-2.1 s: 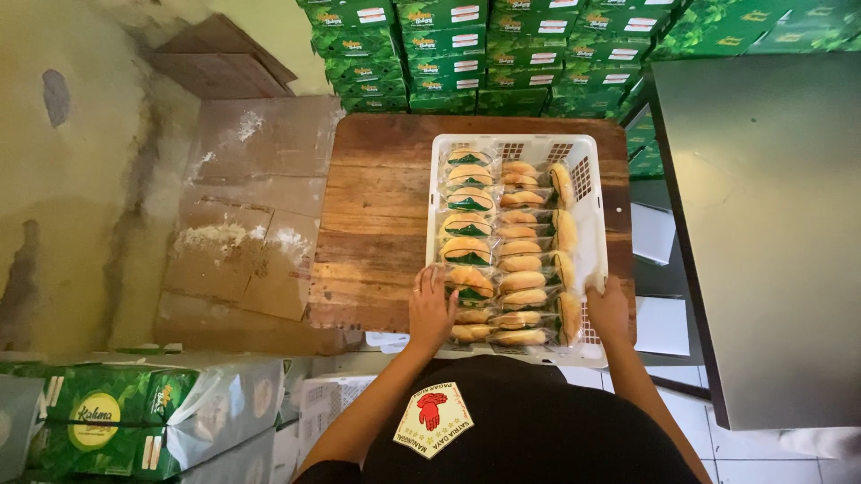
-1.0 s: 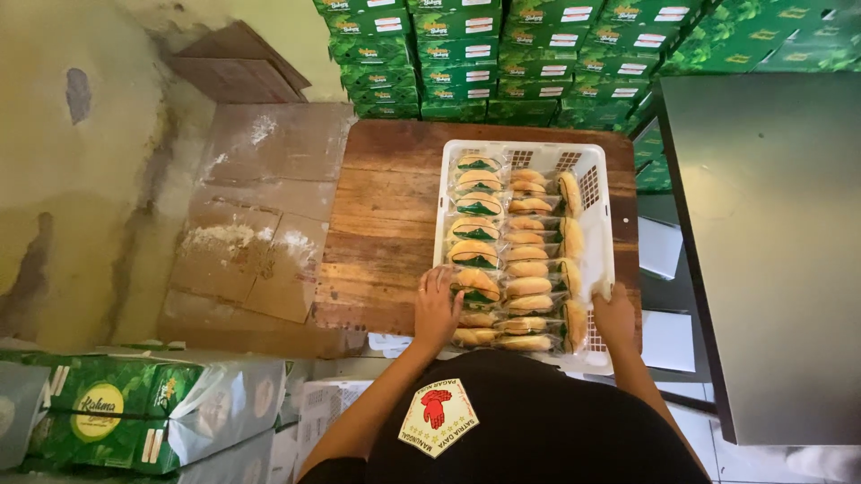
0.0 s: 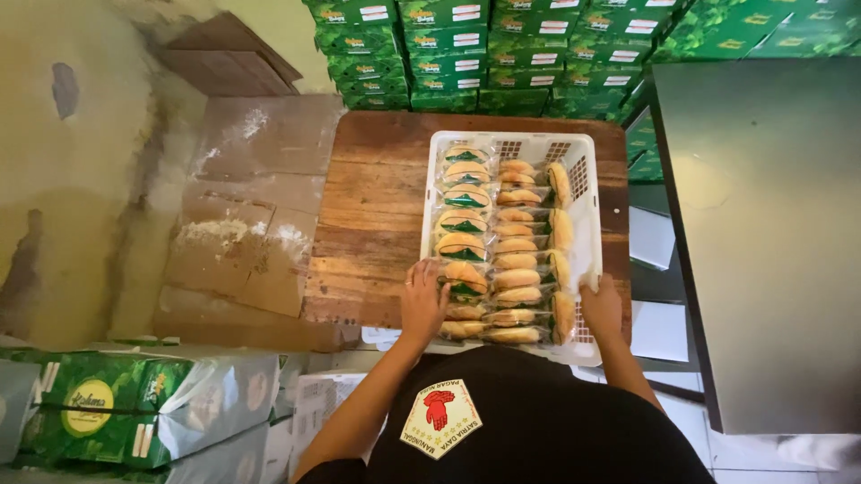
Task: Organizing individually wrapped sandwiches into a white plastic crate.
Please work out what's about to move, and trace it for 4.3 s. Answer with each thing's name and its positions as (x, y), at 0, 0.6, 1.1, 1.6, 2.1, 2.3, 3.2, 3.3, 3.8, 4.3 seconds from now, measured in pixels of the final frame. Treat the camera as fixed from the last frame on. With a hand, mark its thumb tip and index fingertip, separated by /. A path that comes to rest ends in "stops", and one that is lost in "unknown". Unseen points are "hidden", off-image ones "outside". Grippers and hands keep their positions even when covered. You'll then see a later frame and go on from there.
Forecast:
wrapped sandwich with green label: hidden outside outside (840, 205) (742, 192) (653, 220) (510, 311) (504, 307) (460, 282) (451, 274)
left hand: (450, 286)/(439, 262) (447, 281)/(437, 256) (443, 282)/(427, 258) (441, 282)/(426, 260) (444, 275)/(428, 255) (450, 271)/(434, 249) (492, 297)/(480, 304) (489, 296)/(472, 299) (449, 287)/(428, 269) (447, 297)/(429, 265)
right hand: (581, 283)/(591, 282) (585, 280)/(591, 276) (787, 258)/(817, 242) (829, 234)/(857, 228) (758, 201)/(783, 189) (680, 201)/(673, 189) (522, 308)/(523, 310) (515, 308)/(516, 304) (464, 298)/(477, 265) (458, 299)/(473, 273)

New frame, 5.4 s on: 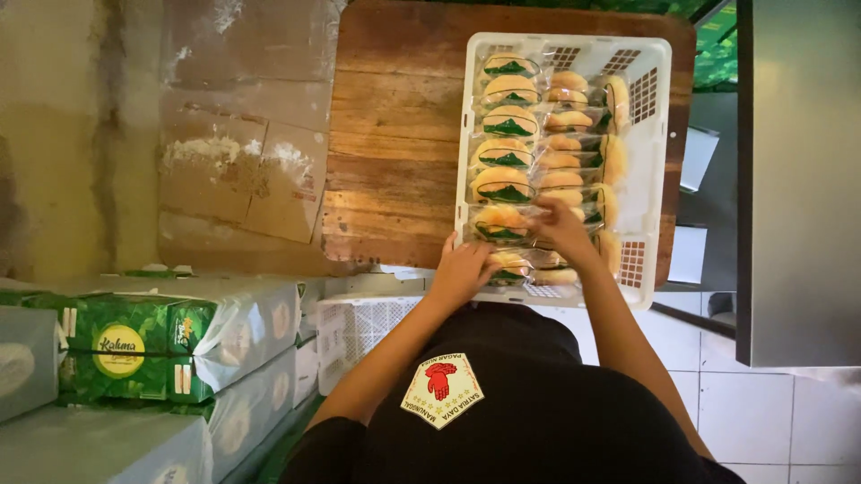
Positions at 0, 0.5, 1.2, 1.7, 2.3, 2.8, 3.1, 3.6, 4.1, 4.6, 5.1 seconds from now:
wrapped sandwich with green label: (502, 222) (506, 233) (513, 232) stops
wrapped sandwich with green label: (502, 187) (502, 187) (511, 189) (506, 200) (516, 206) stops
wrapped sandwich with green label: (504, 155) (504, 155) (504, 155) (504, 155) (520, 165) (520, 171) (525, 168) (511, 173) (516, 180) (512, 166) (512, 166)
wrapped sandwich with green label: (509, 122) (509, 122) (509, 122) (509, 122) (509, 122) (509, 122) (512, 131) (516, 123) (526, 130) (516, 122) (516, 122)
left hand: (499, 269)/(494, 248) (508, 266)/(497, 255) (508, 257)/(507, 223) (517, 239)/(510, 196) (523, 218)/(509, 197) (525, 213)/(513, 194) (524, 213)/(515, 192) (516, 207)/(511, 186) (512, 196)/(507, 164) (525, 239)/(518, 200) (505, 160)/(502, 120)
right hand: (526, 224)/(537, 203) (530, 226)/(533, 226) (544, 182)/(543, 189) (533, 192)/(533, 197) (545, 151)/(553, 156) (537, 150)/(540, 146) (548, 129)/(557, 132) (548, 141)/(548, 142) (561, 124)/(560, 125) (550, 176)/(554, 170) (551, 146)/(557, 140)

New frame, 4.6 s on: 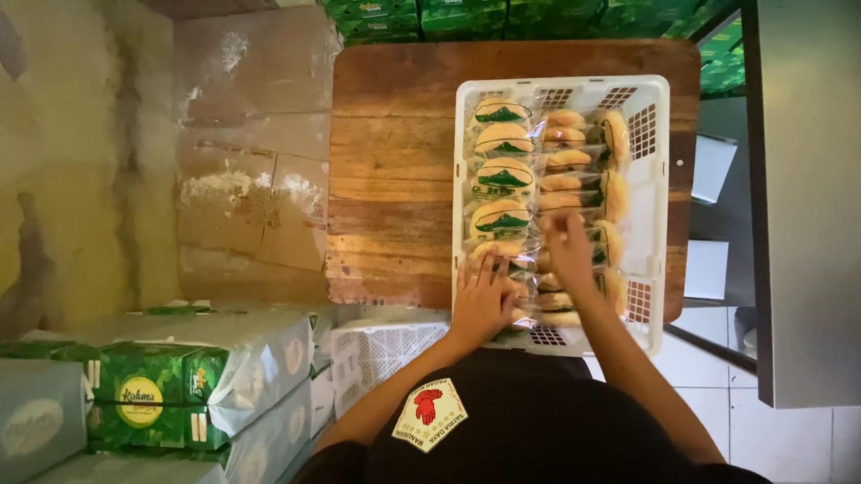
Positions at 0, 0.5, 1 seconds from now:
left hand: (517, 295)/(508, 256) (495, 212)/(488, 175) (504, 189)/(494, 156)
right hand: (542, 227)/(545, 219) (542, 193)/(549, 185) (529, 149)/(534, 153)

